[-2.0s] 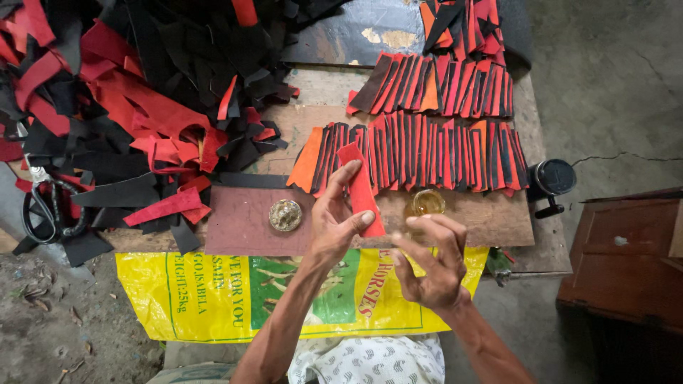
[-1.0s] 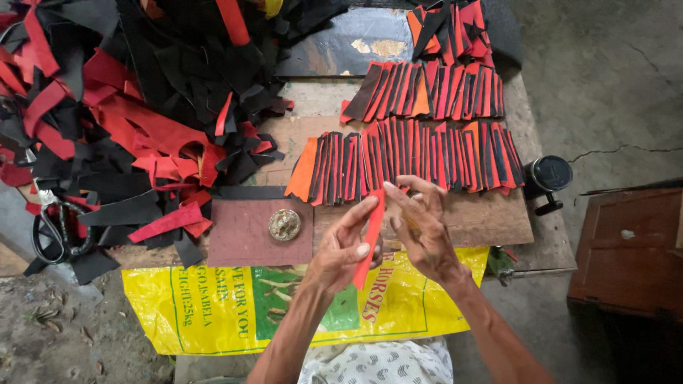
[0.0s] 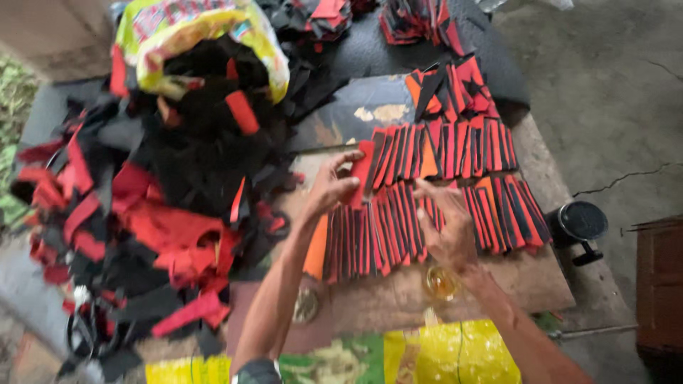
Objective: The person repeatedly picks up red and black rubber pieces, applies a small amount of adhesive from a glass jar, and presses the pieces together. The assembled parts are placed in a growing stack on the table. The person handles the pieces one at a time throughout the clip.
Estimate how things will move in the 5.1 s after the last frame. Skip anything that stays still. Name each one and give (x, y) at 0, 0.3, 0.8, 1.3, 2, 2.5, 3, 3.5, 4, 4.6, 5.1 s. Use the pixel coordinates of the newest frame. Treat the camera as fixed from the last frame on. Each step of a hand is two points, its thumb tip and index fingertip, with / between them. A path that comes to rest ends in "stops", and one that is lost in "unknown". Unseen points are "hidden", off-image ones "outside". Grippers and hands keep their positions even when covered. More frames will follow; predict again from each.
red rubber piece: (361, 173) (366, 175) (361, 165) (358, 165) (367, 155) (367, 146) stops
black tapered rubber piece: (428, 91) (428, 91) (428, 91) (428, 91) (428, 91) (428, 91) (444, 67) (417, 62) (381, 164) (384, 274) (375, 282)
left hand: (357, 181)/(362, 156) (364, 178)/(371, 152) (360, 166)/(357, 158) (341, 157)/(342, 155) (362, 158)/(363, 142) (359, 145)/(358, 131) (436, 93)/(427, 86) (425, 81)/(421, 79) (372, 189)/(376, 170) (390, 293)/(385, 259) (380, 299)/(375, 265)
right hand: (421, 211)/(418, 181) (383, 150)/(377, 113) (366, 160)/(369, 116) (368, 168)/(359, 138) (399, 129)/(395, 100) (439, 111)/(439, 96) (459, 106)/(458, 69) (457, 103)/(452, 65) (484, 215)/(477, 197) (456, 296)/(447, 275) (473, 295)/(460, 276)

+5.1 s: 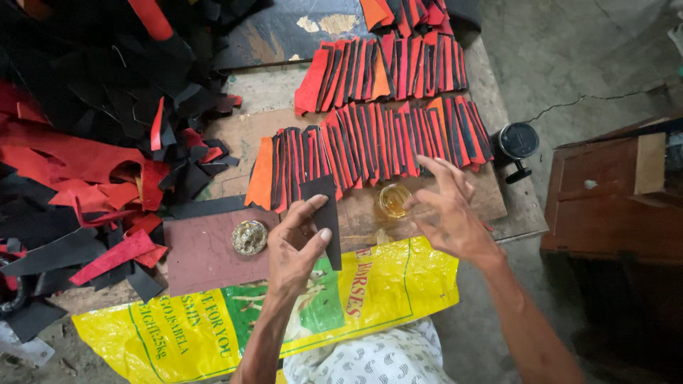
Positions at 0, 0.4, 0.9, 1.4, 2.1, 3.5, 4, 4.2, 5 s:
black tapered rubber piece: (324, 214) (328, 219) (348, 227) (374, 244) (370, 243) (351, 212) (342, 206) (341, 206) (358, 225)
left hand: (330, 233)/(325, 200) (335, 237)/(329, 204) (355, 248)/(349, 205) (378, 266)/(374, 211) (373, 261)/(368, 208) (363, 239)/(339, 184) (364, 238)/(325, 176) (361, 236)/(321, 176) (353, 255)/(353, 195)
right hand: (420, 224)/(409, 206) (414, 234)/(400, 211) (418, 244)/(403, 239) (391, 229)/(391, 202) (386, 240)/(387, 216) (382, 264)/(376, 237) (376, 258)/(376, 242) (375, 258)/(375, 244) (389, 226)/(382, 189)

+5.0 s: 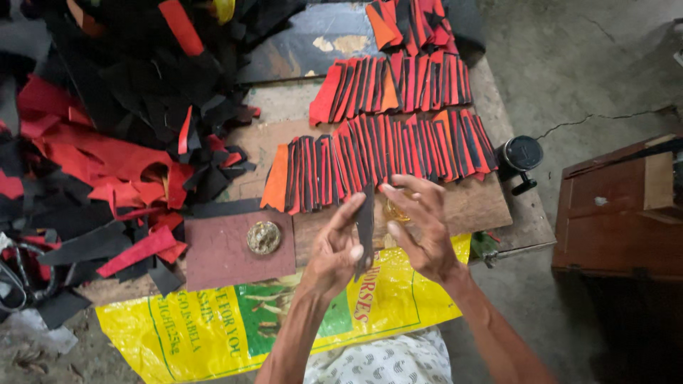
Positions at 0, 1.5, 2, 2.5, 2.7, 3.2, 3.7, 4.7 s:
black tapered rubber piece: (365, 226) (334, 91) (328, 88) stops
orange tapered rubber piece: (380, 28) (380, 28) (385, 23) (383, 24) (372, 45) (336, 197) (324, 232) (336, 241)
left hand: (360, 253)/(362, 198) (330, 96)/(333, 80) (336, 77)/(336, 59) (328, 75)/(330, 58) (334, 69)/(341, 38) (338, 194)/(317, 161) (327, 237)/(325, 222) (337, 247)/(335, 231)
right hand: (395, 228)/(389, 193) (435, 143)/(441, 119) (389, 31)/outside (393, 26)/outside (389, 47)/(404, 10) (422, 220)/(417, 196) (422, 231)/(408, 216) (428, 249)/(416, 219)

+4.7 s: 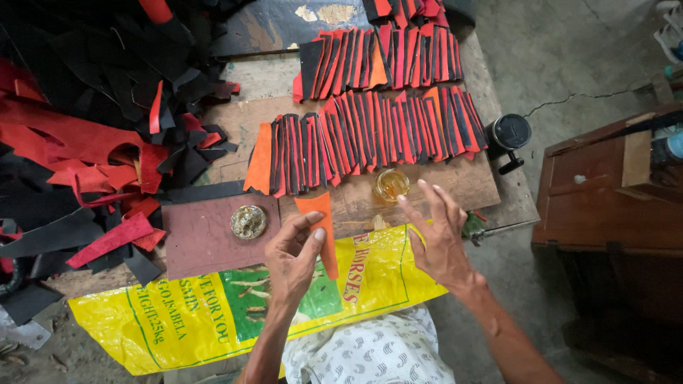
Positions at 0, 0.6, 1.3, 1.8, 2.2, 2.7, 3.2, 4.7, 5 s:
orange tapered rubber piece: (320, 226) (368, 239) (374, 238) (370, 234) (367, 226) (357, 213) (346, 205) (332, 197) (332, 198)
left hand: (321, 232)/(319, 215) (368, 254)/(365, 217) (377, 255)/(373, 216) (375, 249)/(369, 209) (372, 243)/(365, 202) (367, 236)/(351, 190) (359, 230)/(334, 180) (351, 221)/(317, 172) (351, 222)/(318, 174)
right hand: (413, 231)/(401, 201) (399, 231)/(398, 205) (394, 224)/(392, 199) (390, 230)/(387, 211) (386, 236)/(382, 215) (382, 250)/(375, 229) (372, 256)/(372, 234) (372, 251)/(363, 224) (366, 252)/(363, 225)

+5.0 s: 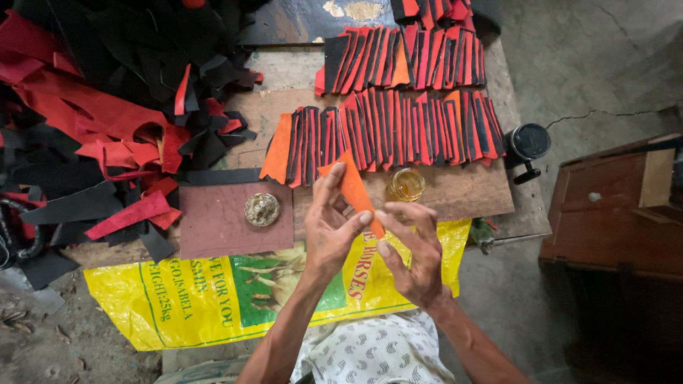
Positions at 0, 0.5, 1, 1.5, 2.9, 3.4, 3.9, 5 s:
orange tapered rubber piece: (353, 190) (364, 213) (300, 84) (333, 73) (335, 62) stops
narrow black rubber strip: (397, 10) (397, 10) (397, 10) (397, 10) outside (345, 177) (338, 212) (354, 223)
left hand: (371, 215)/(341, 165) (357, 232)/(361, 190) (301, 107)/(300, 88) (328, 76)/(331, 68) (348, 60)/(345, 53) (348, 181)/(346, 153) (343, 215)/(338, 186) (358, 228)/(355, 198)
right hand: (384, 245)/(383, 218) (404, 212)/(398, 182) (429, 200)/(428, 176) (417, 194)/(419, 165) (399, 24)/outside (435, 196)/(431, 170) (420, 216)/(410, 200) (433, 236)/(416, 209)

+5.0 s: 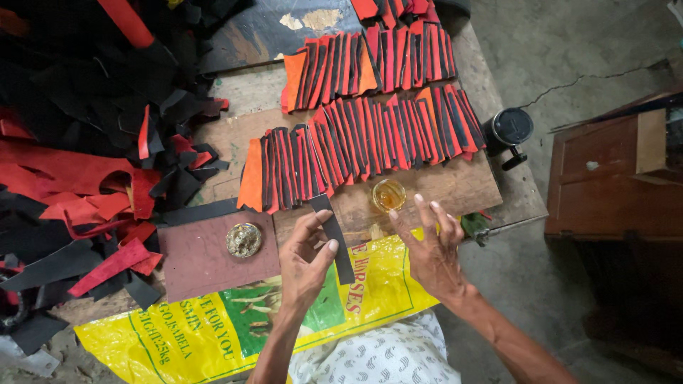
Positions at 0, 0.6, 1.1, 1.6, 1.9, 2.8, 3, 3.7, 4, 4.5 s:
narrow black rubber strip: (334, 239) (375, 254) (375, 253) (373, 249) (370, 246) (350, 211) (350, 213) (341, 205) (338, 205) (365, 234)
left hand: (335, 246)/(329, 216) (377, 260)/(370, 216) (376, 261)/(366, 213) (376, 258)/(364, 209) (371, 252)/(360, 203) (358, 236)/(343, 194) (360, 238)/(346, 193) (354, 233)/(330, 184) (347, 233)/(329, 186) (356, 259)/(365, 217)
right hand: (416, 239)/(393, 216) (391, 227)/(388, 205) (386, 226)/(382, 206) (386, 228)/(380, 207) (385, 235)/(377, 215) (381, 245)/(372, 216) (379, 243)/(370, 217) (372, 254)/(365, 230) (377, 269)/(367, 253) (387, 225)/(379, 189)

